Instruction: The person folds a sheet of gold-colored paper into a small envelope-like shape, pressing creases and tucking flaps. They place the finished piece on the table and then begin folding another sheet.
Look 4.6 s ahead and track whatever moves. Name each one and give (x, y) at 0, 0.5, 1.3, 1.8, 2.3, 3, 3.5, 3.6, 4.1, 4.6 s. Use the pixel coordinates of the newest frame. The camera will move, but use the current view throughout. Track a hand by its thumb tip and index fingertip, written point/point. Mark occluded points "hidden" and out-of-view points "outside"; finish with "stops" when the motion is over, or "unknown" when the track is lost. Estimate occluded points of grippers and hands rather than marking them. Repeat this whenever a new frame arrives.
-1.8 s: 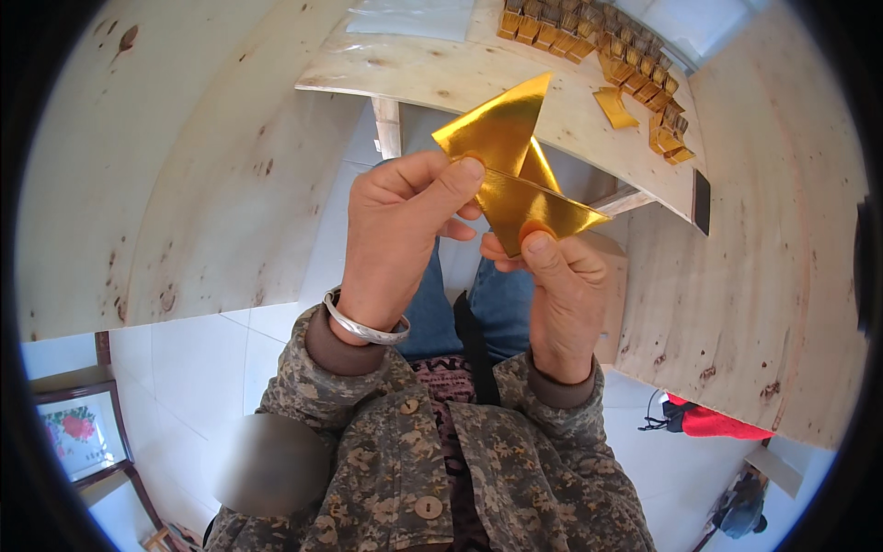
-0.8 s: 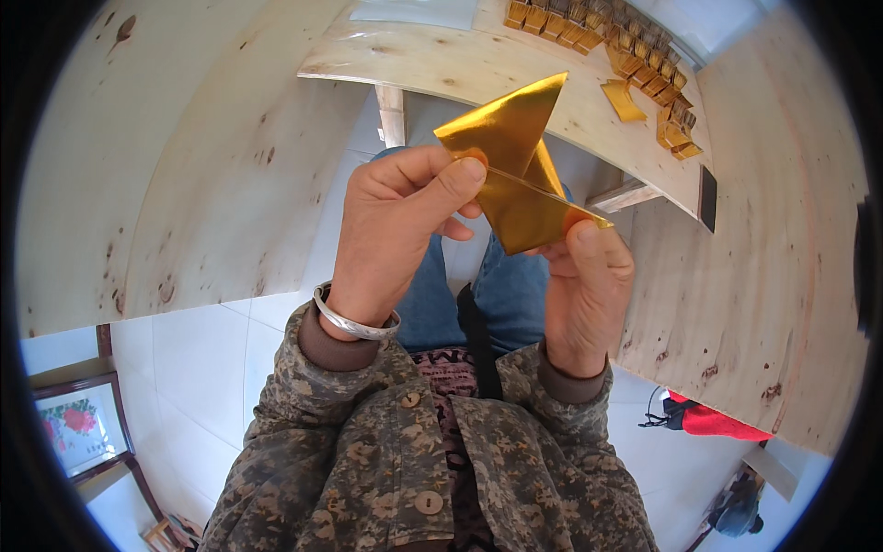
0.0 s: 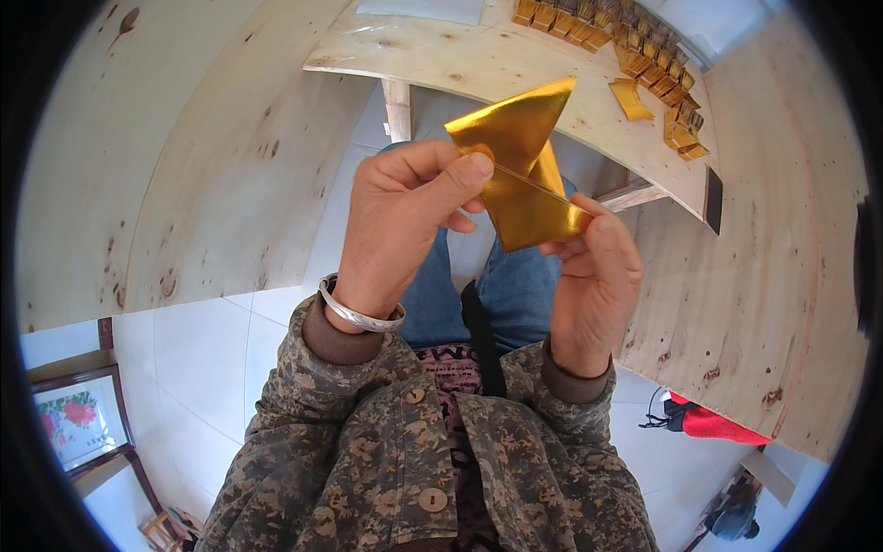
left hand: (481, 158)/(482, 178) (487, 156)/(492, 164) (472, 157)/(494, 160) (456, 153)/(489, 160) (466, 161)/(496, 164) (467, 164)/(492, 174) (494, 193)/(489, 183) (484, 191)/(480, 169) (472, 198)/(474, 159) (477, 172)/(489, 172)
right hand: (607, 217)/(576, 197) (523, 226)/(554, 184) (535, 209)/(556, 227) (554, 220)/(568, 239) (551, 217)/(563, 237) (547, 217)/(566, 214) (537, 208)/(567, 192) (534, 213)/(572, 192) (536, 222)/(516, 213) (526, 219)/(517, 207)

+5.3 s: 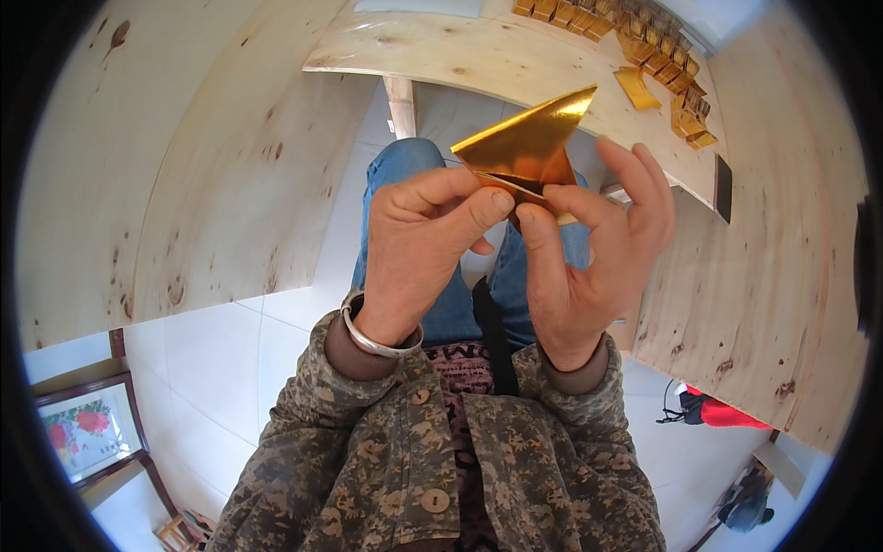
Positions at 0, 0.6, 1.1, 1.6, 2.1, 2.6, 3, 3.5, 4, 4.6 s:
folded gold paper piece: (531, 155) (526, 159) (540, 171) (513, 157) (510, 164) (428, 142) (445, 148) (511, 128) (531, 126) (538, 128)
left hand: (497, 190)/(505, 180) (488, 179)/(506, 192) (516, 198)/(518, 195) (501, 183)/(492, 161) (440, 165)/(455, 162) (362, 164)/(384, 157) (376, 147)/(403, 145) (452, 123)/(472, 129) (474, 119)/(493, 127) (476, 118)/(492, 119)
right hand: (528, 204)/(551, 193) (553, 207)/(572, 203) (552, 212)/(578, 201) (564, 193)/(565, 174) (566, 172)/(567, 148) (408, 179)/(405, 170) (404, 189)/(404, 178) (462, 168)/(460, 148) (477, 160)/(479, 138) (480, 162)/(481, 143)

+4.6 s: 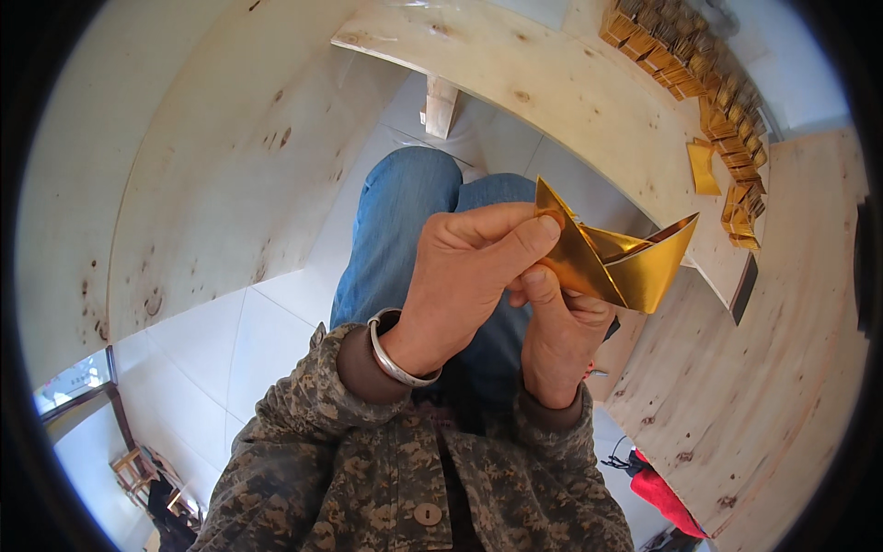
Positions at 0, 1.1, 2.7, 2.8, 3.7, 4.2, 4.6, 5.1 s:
folded gold paper piece: (613, 257) (617, 267) (608, 117) (607, 116) (600, 107) (600, 108) (597, 119) (590, 118)
left hand: (544, 219)/(561, 216) (544, 217)/(558, 212) (542, 98)/(538, 83) (548, 101)/(545, 80) (577, 181)/(583, 121) (593, 141)/(602, 100) (595, 122)/(600, 91) (586, 121)/(599, 93)
right hand: (529, 273)/(537, 241) (525, 283)/(543, 245) (603, 144)/(592, 162) (604, 139)/(594, 158) (585, 157)/(596, 124) (619, 130)/(628, 108) (612, 124)/(622, 99) (588, 119)/(607, 90)

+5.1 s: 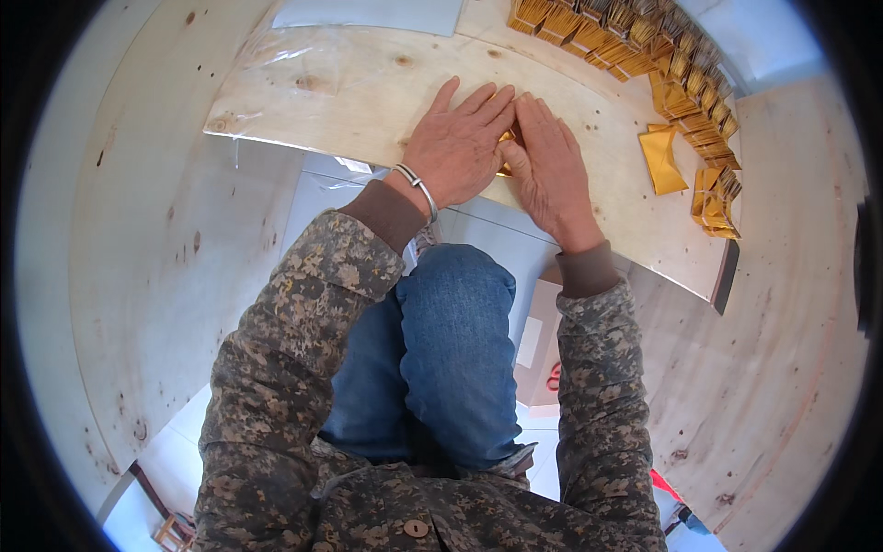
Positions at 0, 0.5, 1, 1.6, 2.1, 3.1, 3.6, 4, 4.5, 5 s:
folded gold paper piece: (508, 138) (506, 136) (501, 126) (502, 123) (533, 163) (520, 128) (513, 132) (508, 131) stops
left hand: (505, 142)/(516, 101) (507, 140)/(508, 93) (494, 195)/(499, 132) (476, 203)/(495, 156) (497, 158)/(501, 141) (514, 133)/(517, 87) (505, 139)/(508, 97) (500, 142)/(502, 94) (477, 191)/(501, 141) (456, 207)/(488, 162)
right hand: (503, 144)/(524, 97) (493, 153)/(521, 102) (500, 148)/(518, 101) (492, 154)/(519, 103) (516, 185)/(521, 138) (527, 130)/(535, 86) (517, 138)/(523, 97) stops

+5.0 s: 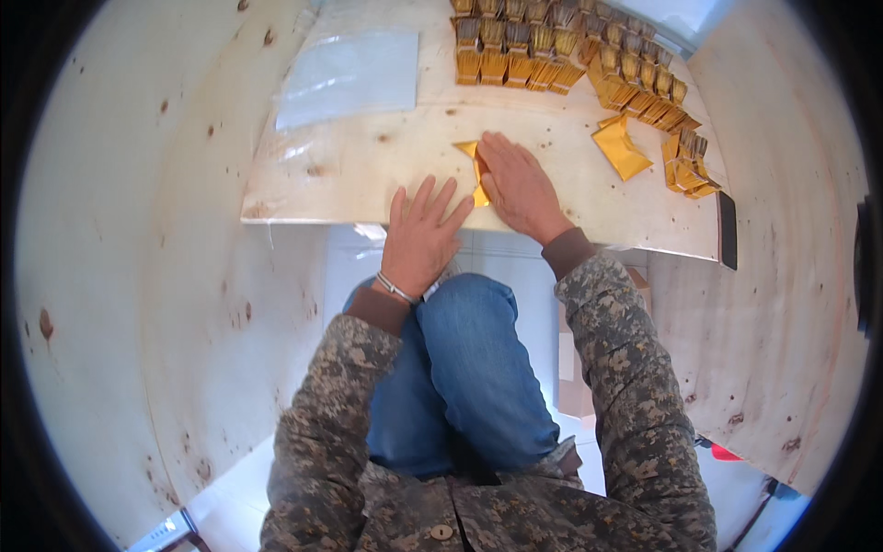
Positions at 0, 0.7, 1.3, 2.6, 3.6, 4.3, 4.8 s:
folded gold paper piece: (477, 171) (485, 215) (609, 156) (615, 154) (618, 148) (638, 159) (638, 159)
small stack of folded gold papers: (621, 149) (621, 149) (621, 149) (624, 142) hidden (641, 162) (641, 162)
left hand: (456, 244)/(470, 200) (436, 223)/(437, 176) (463, 215)/(471, 176) (480, 216)/(489, 181) (483, 217)/(491, 180) (462, 215)/(466, 178) (434, 219)/(431, 182)
right hand: (485, 176)/(484, 145) (486, 232)/(492, 184) (611, 158)/(609, 157) (581, 177)/(588, 157) (600, 166)/(640, 140) (556, 250)/(576, 226) (575, 258)/(547, 245)

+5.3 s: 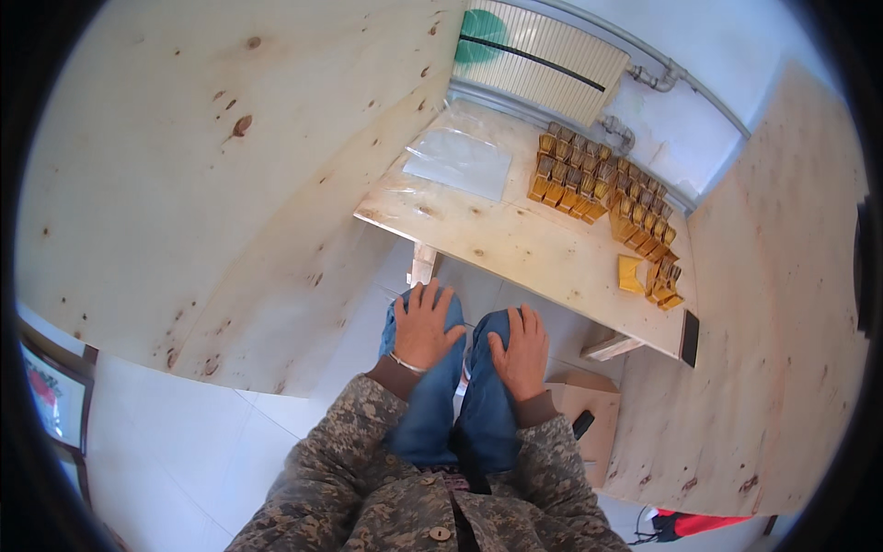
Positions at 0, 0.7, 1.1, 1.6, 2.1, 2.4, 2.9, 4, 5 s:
gold sheet with white back: (458, 164) (458, 164) (458, 164) (458, 164) (457, 167) (457, 166) (459, 160) (445, 107) (520, 250)
left hand: (459, 328)/(448, 290) (473, 347)/(468, 304) (480, 290)/(476, 275) (478, 209)/(481, 190) (472, 209)/(477, 191) (473, 205)/(476, 193) (469, 184)/(478, 173) (420, 94)/(410, 99) (532, 288)/(531, 286)

